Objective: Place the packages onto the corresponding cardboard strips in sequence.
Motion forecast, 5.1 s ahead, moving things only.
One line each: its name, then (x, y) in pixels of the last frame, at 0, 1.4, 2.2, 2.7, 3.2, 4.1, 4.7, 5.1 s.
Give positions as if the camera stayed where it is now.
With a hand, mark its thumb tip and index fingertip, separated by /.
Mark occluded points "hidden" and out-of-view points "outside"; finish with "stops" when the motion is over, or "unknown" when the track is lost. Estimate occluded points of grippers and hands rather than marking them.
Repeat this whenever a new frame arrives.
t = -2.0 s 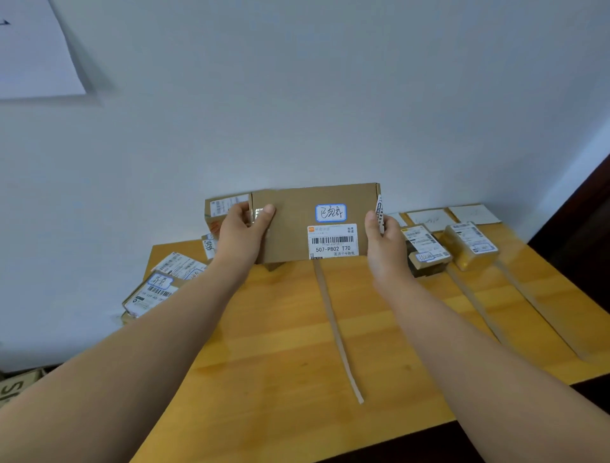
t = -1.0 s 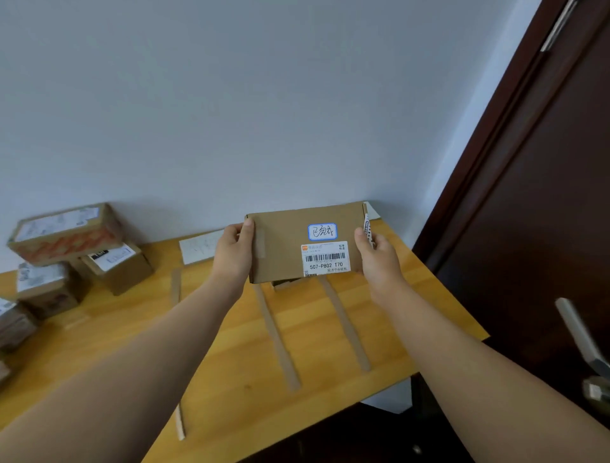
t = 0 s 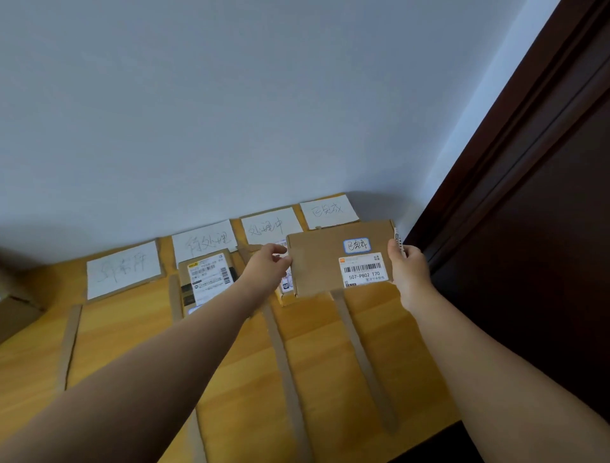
flat wide cardboard box: (341, 258) (357, 255) (363, 240) stops
left hand: (291, 253)/(285, 247) (340, 267)/(335, 243) (322, 248)/(311, 233) (113, 337)/(110, 306) outside outside outside outside
right hand: (390, 240)/(388, 250) (370, 262)/(395, 234) (352, 234)/(354, 210) (185, 309)/(185, 277) outside outside outside outside

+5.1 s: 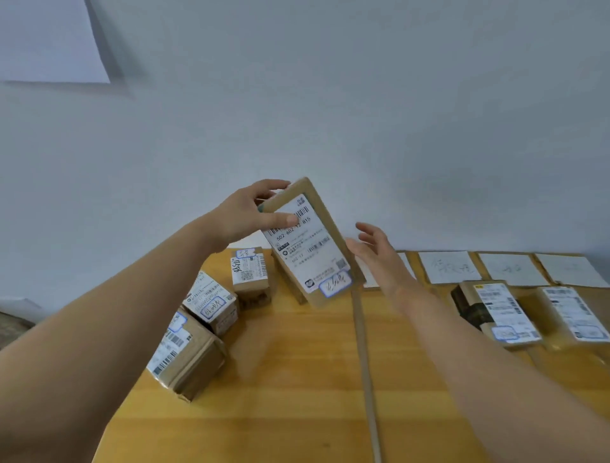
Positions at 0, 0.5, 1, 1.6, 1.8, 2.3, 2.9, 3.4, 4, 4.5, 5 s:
cardboard box with red-printed tape: (307, 242) (399, 258) (431, 263) (486, 298) (514, 306) outside outside outside outside outside outside
left hand: (296, 223)/(294, 189) (387, 259)/(338, 199) (408, 286)/(367, 229) (445, 295)/(419, 259) (478, 303)/(447, 264) outside/(573, 317) outside outside outside outside outside
right hand: (345, 238)/(352, 222) (419, 258)/(412, 222) (444, 258)/(435, 217) (485, 289)/(482, 255) (514, 302)/(510, 269) outside outside outside outside outside outside

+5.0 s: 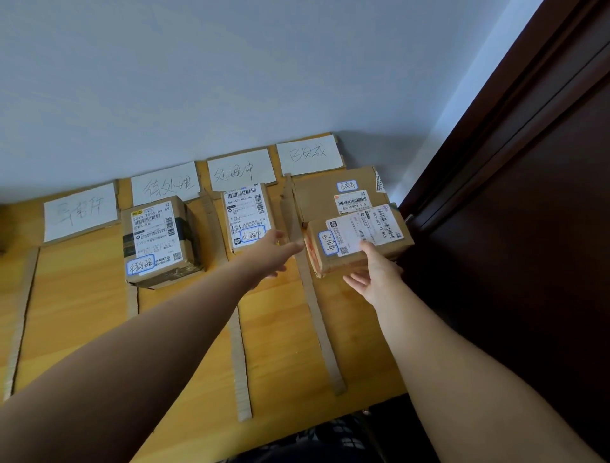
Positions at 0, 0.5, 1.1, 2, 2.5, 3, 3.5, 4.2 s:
cardboard box with red-printed tape: (359, 239) (360, 233) (377, 227) stops
left hand: (302, 244)/(283, 233) (265, 238)/(246, 223) outside outside outside outside outside outside
right hand: (354, 244)/(374, 259) (361, 241)/(397, 252) (38, 306)/(53, 285) outside outside outside outside outside

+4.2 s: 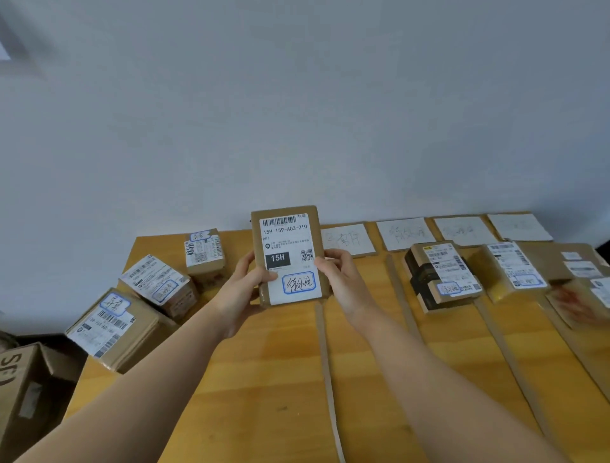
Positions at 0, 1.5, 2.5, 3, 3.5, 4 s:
15H cardboard box with 待处理 sticker: (290, 256) (489, 347) (473, 341) stops
worn small box with 异常 sticker: (110, 327) (110, 327) (110, 327) (110, 327) (110, 327) (127, 327)
left hand: (276, 278)/(267, 251) (481, 347)/(453, 337) (443, 331)/(431, 327) (386, 307)/(374, 302) (202, 313)/(202, 303) (85, 335)/(87, 308)
right hand: (313, 258)/(318, 253) (518, 338)/(511, 333) (500, 329)/(502, 321) (467, 293)/(459, 283) (280, 306)/(279, 298) (160, 332)/(178, 319)

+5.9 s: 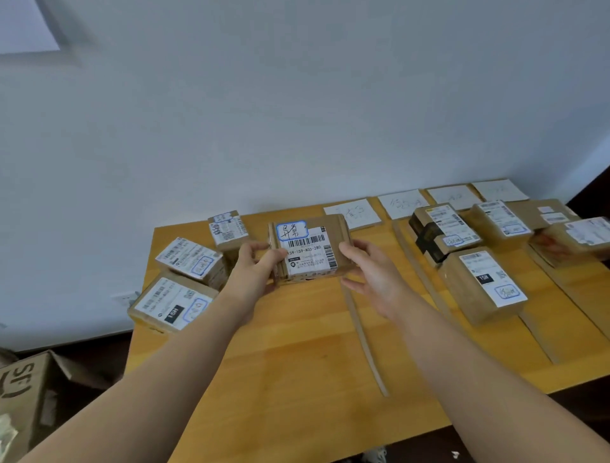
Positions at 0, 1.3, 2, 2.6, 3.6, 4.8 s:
worn small box with 异常 sticker: (310, 248) (377, 236) (379, 242) stops
15H cardboard box with 已完成 sticker: (174, 305) (174, 305) (174, 305) (174, 305) (201, 306) (320, 188)
left hand: (284, 249)/(273, 247) (349, 229)/(344, 234) (326, 226)/(318, 229) (191, 260)/(184, 250) (173, 284)/(159, 285) (309, 190)/(273, 183)
right hand: (339, 248)/(343, 243) (385, 233)/(393, 230) (378, 225)/(389, 206) (253, 266)/(255, 252) (222, 290)/(233, 299) (350, 210)/(343, 198)

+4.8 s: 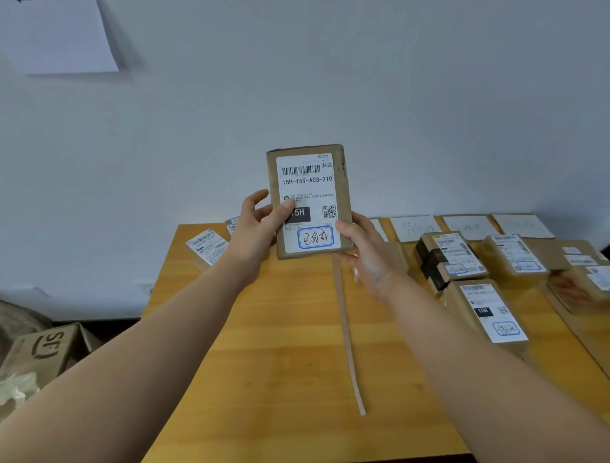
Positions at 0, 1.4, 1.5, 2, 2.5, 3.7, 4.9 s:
15H cardboard box with 已完成 sticker: (310, 200) (553, 276) (573, 288) outside outside (593, 332) (593, 332)
left hand: (295, 201)/(271, 193) (588, 274)/(548, 272) outside/(570, 284) outside/(601, 302) outside/(609, 315) outside (331, 260)/(324, 260)
right hand: (333, 223)/(334, 213) outside outside outside outside outside (380, 257)/(375, 249)

